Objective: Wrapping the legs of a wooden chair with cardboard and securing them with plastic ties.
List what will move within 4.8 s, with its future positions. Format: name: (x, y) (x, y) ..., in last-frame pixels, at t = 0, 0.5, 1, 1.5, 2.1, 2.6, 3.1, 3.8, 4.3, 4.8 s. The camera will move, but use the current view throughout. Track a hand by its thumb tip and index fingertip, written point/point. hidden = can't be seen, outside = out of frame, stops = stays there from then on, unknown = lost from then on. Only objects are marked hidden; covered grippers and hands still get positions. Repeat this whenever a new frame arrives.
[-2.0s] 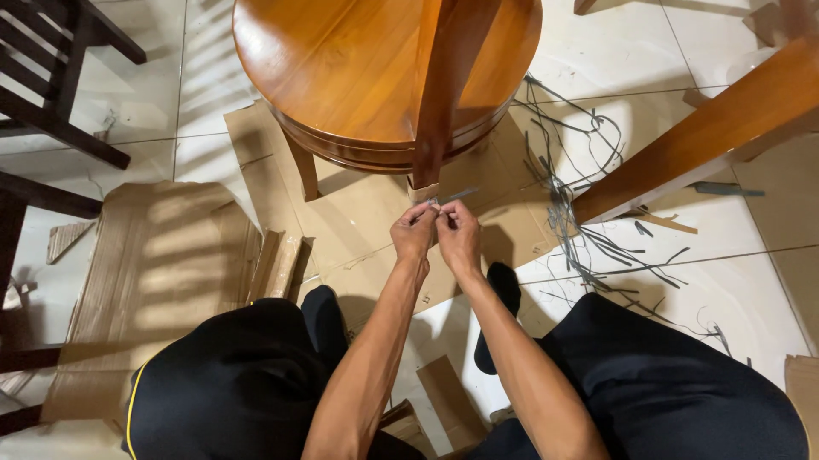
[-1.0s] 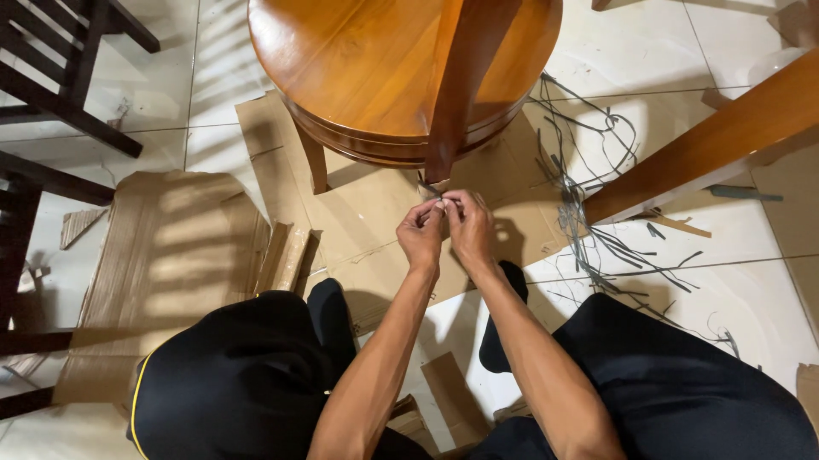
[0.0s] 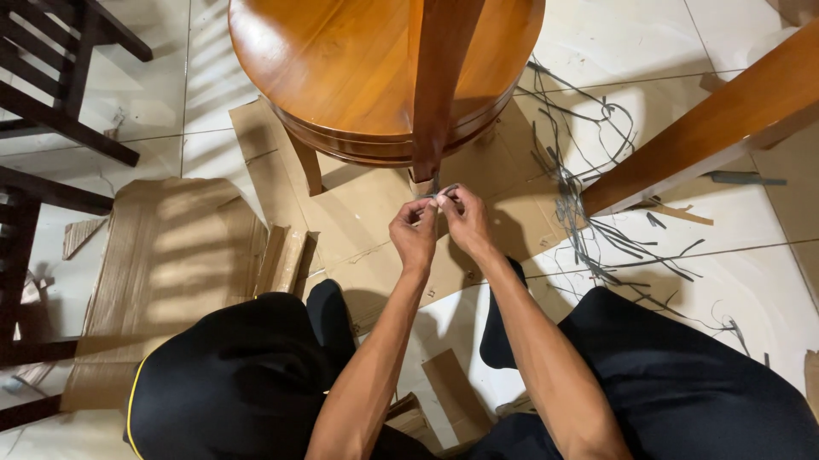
grey plastic tie: hidden hidden hidden hidden hidden (593, 260) (510, 284) (706, 431) (691, 429) (613, 377)
left hand: (434, 202)/(431, 198) (418, 202)/(422, 203) (420, 274)/(410, 275) (423, 295)/(416, 293) (393, 309)/(390, 308) (409, 308)/(406, 304) (428, 318)/(429, 314) outside outside (328, 314)/(310, 327)
right hand: (440, 200)/(437, 200) (453, 180)/(449, 184) (477, 264)/(476, 264) (500, 259)/(496, 257) (577, 284)/(583, 285) (591, 280)/(594, 278) (504, 291)/(502, 292) outside (670, 434)/(665, 451) (534, 302)/(527, 275)

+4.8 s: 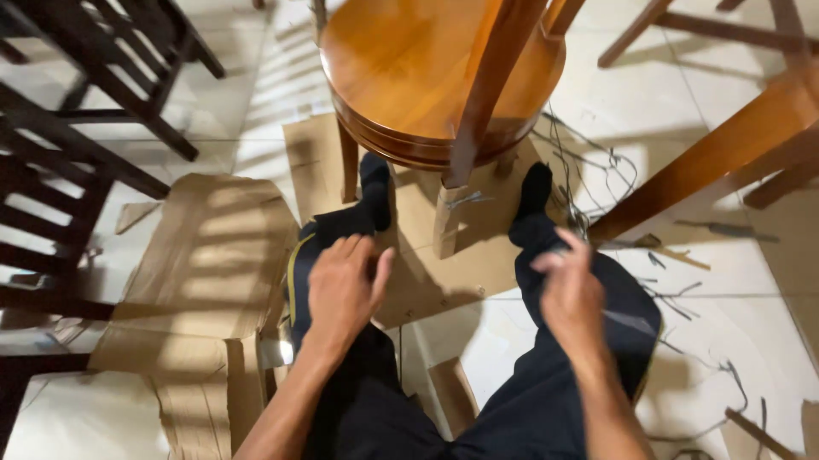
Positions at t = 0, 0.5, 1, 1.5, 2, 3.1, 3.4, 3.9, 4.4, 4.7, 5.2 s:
grey plastic tie: (619, 318) (474, 267) (455, 231) (419, 221) (421, 253) (448, 231) (446, 229) stops
left hand: (392, 254)/(375, 263) (443, 220)/(424, 199) (441, 215)/(417, 197) (423, 211)/(427, 196) (423, 217)/(423, 226) (441, 227)/(441, 228) (442, 230)/(442, 231) (442, 232)/(440, 224) (446, 235)/(442, 226) (439, 228)/(440, 235) (440, 230)/(440, 238)
right hand: (557, 261)/(553, 238) (476, 220)/(474, 219) (466, 208)/(464, 208) (456, 203)/(457, 205) (457, 217)/(454, 222) (438, 252)/(430, 253) (451, 234)/(452, 229) (448, 231)/(446, 232) (446, 218)/(445, 217) (454, 222)/(451, 218) (445, 224)/(441, 226)

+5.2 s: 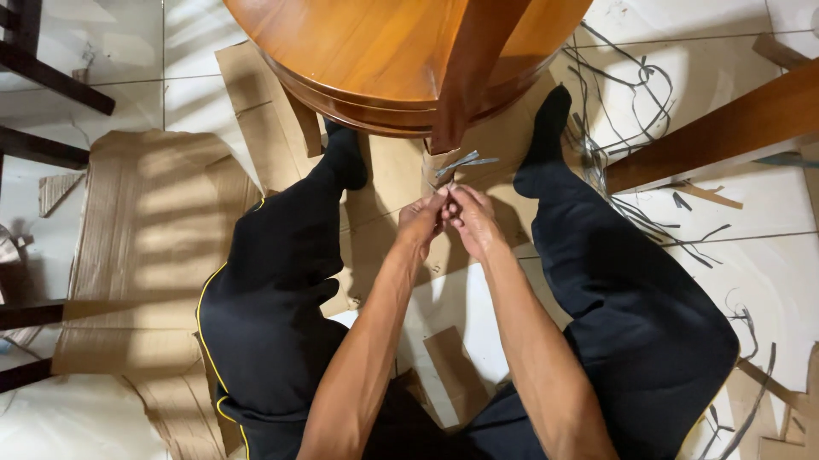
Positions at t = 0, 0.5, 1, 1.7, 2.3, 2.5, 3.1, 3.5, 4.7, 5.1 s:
grey plastic tie: (449, 187) (453, 186) (455, 175) (457, 175) (461, 192) (464, 181) (461, 183) (467, 179) (445, 174) (450, 173)
left hand: (445, 193)/(445, 203) (443, 197)/(440, 200) (440, 190)/(436, 194) (440, 191)/(440, 191) (450, 185)/(448, 182) stops
right hand: (450, 186)/(446, 188) (471, 171)/(468, 171) (468, 160)/(466, 166) (467, 174)/(464, 169) (462, 172)/(471, 162) (467, 172)/(471, 169) (456, 196)/(460, 195) (461, 191)/(459, 185) (453, 197)/(444, 179) (457, 185)/(451, 181)

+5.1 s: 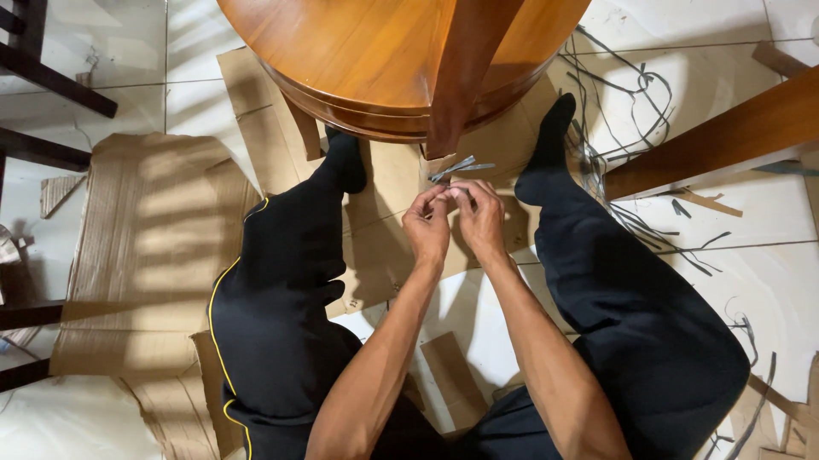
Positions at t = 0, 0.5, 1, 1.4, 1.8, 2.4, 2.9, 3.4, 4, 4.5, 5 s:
grey plastic tie: (445, 183) (451, 189) (449, 184) (447, 184) (459, 211) stops
grey plastic tie: hidden hidden hidden hidden hidden hidden hidden hidden hidden (629, 251) (480, 282)
left hand: (442, 196)/(443, 187) (447, 196)/(443, 190) (447, 191)/(449, 191) (436, 197)/(442, 200) (446, 235)/(446, 245) (452, 317)/(445, 311) (447, 352)/(440, 331) (433, 345)/(428, 332) (489, 373)/(491, 369) (501, 368)/(505, 362) (482, 281)/(499, 290)
right hand: (455, 193)/(448, 189) (455, 191)/(447, 192) (459, 187)/(455, 190) (471, 176)/(469, 173) (487, 220)/(484, 225) (440, 283)/(434, 279) (411, 318)/(408, 310) (402, 362)/(393, 358) (597, 275)/(594, 264) (624, 262)/(626, 249) (488, 328)/(486, 316)

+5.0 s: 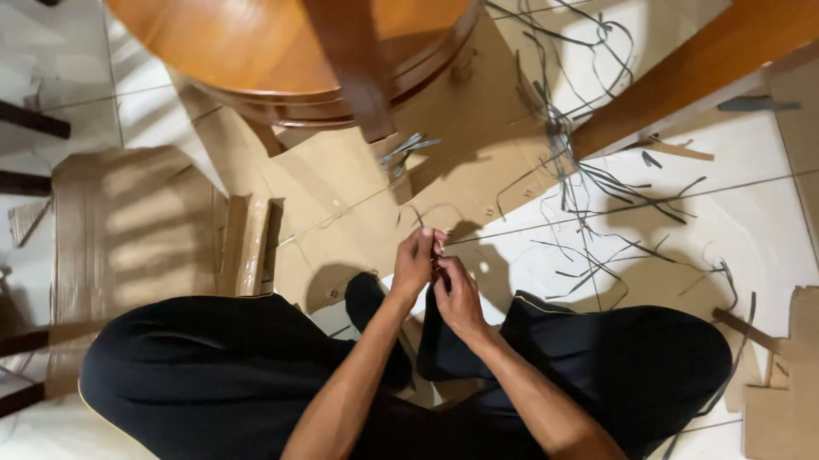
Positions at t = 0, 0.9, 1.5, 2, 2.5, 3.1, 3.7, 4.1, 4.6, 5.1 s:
grey plastic tie: (426, 231) (457, 204) (360, 148) (366, 172) (392, 194) (386, 197) (393, 208) (403, 201) (409, 200) (411, 198)
left hand: (427, 230)/(445, 238) (393, 190)/(371, 162) (398, 180)/(380, 161) (369, 165)/(381, 176) (386, 207)/(392, 205) (413, 222)/(415, 225) (413, 218)/(414, 221) (401, 205)/(399, 201) (411, 198)/(410, 209) (413, 197)/(414, 210)
right hand: (437, 274)/(433, 262) (451, 162)/(460, 157) (381, 180)/(395, 158) (405, 188)/(417, 177) (422, 207)/(421, 205) (409, 200)/(400, 197) (414, 206)/(398, 207) (419, 206)/(409, 205) stops

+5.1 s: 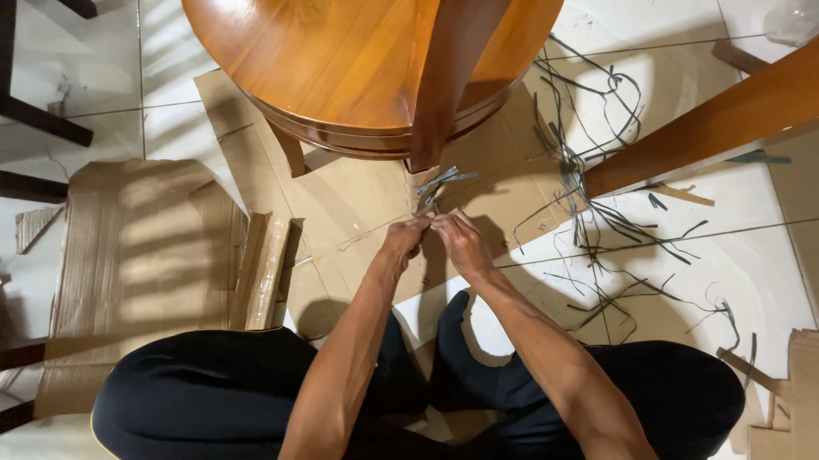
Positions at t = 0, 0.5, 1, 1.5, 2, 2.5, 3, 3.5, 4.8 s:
grey plastic tie: (429, 218) (442, 221) (418, 207) (426, 207) (426, 207) (427, 209) (428, 206) (440, 206) (423, 210)
left hand: (430, 218)/(429, 230) (420, 217)/(423, 216) (393, 213)/(395, 213) (424, 209)/(422, 216) (419, 211)/(420, 213) (418, 215)/(419, 216) (421, 206)/(418, 205) (426, 205)/(419, 205) (420, 214)/(421, 208)
right hand: (437, 227)/(434, 226) (446, 219)/(449, 219) (449, 184)/(447, 187) (450, 184)/(442, 184) (435, 202)/(436, 197) (440, 198)/(441, 198) (436, 200)/(436, 200) (430, 214)/(430, 211) (433, 223)/(424, 207)

